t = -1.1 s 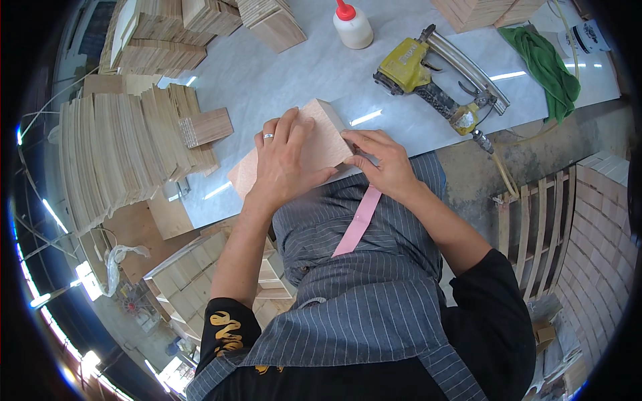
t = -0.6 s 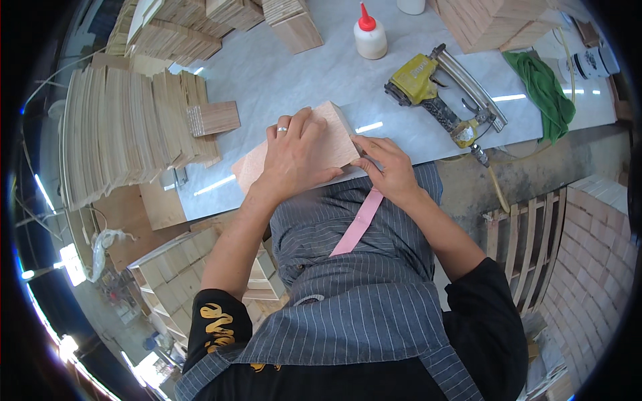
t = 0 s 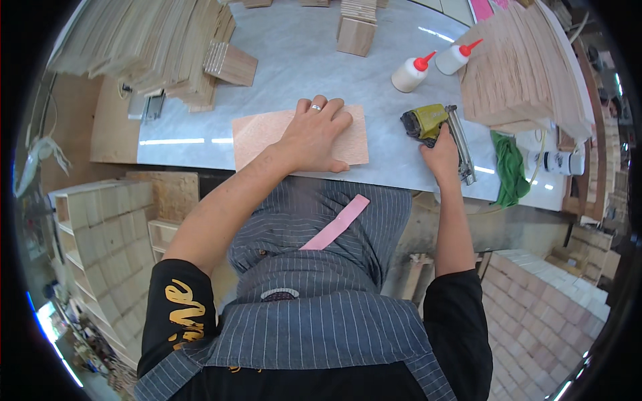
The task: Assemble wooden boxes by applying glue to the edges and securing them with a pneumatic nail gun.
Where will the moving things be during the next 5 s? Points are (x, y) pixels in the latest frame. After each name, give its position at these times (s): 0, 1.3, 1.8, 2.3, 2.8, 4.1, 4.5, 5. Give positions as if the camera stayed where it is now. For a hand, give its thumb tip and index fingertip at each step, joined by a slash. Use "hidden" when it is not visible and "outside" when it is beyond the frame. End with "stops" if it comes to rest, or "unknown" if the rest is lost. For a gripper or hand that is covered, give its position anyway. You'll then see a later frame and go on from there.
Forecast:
wooden box with plywood panel: (299, 138) (302, 140) (301, 138) (304, 135) (302, 135) (298, 135) (283, 136) (273, 140)
yellow pneumatic nail gun: (437, 132) (415, 133) (414, 154) (406, 161) (405, 162) (357, 155) (347, 146) (294, 158)
left hand: (339, 166)/(345, 122) (344, 164)/(346, 126) (346, 162)/(346, 124) (346, 159)/(350, 121) (323, 166)/(337, 108) (278, 164)/(289, 114) (260, 171)/(269, 115) (257, 168)/(267, 117)
right hand: (422, 145)/(445, 121) (408, 155)/(420, 138) (408, 175)/(421, 159) (406, 184)/(416, 168) (396, 184)/(410, 167) (358, 179)/(366, 156) (342, 174)/(353, 148) (297, 182)/(303, 154)

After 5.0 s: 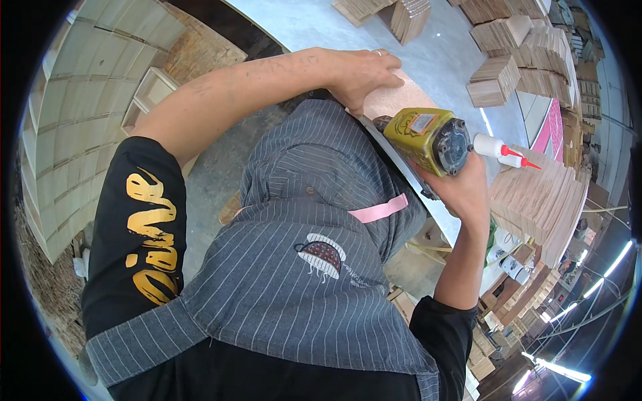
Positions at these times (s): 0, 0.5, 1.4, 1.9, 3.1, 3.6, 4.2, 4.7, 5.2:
wooden box with plywood panel: (389, 102) (392, 100) (403, 122) (407, 119) (407, 121) (403, 125) (405, 124) (408, 126) (412, 122)
yellow pneumatic nail gun: (425, 143) (421, 134) (435, 106) (452, 89) (500, 150) (493, 168) (497, 157) (473, 134) (505, 173)
left hand: (353, 109)/(400, 82) (354, 112)/(404, 83) (380, 109)/(362, 117) (377, 110)/(361, 122) (408, 152)/(432, 117) (403, 159)/(437, 130) (395, 155)/(432, 123) (379, 140)/(415, 107) (378, 141)/(411, 104)
right hand: (416, 163)/(430, 146) (414, 155)/(426, 135) (427, 124)/(439, 109) (439, 100)/(453, 91) (487, 157)/(493, 152) (482, 172)/(488, 176) (484, 161)/(491, 163) (461, 143)/(470, 144) (491, 170)/(499, 174)

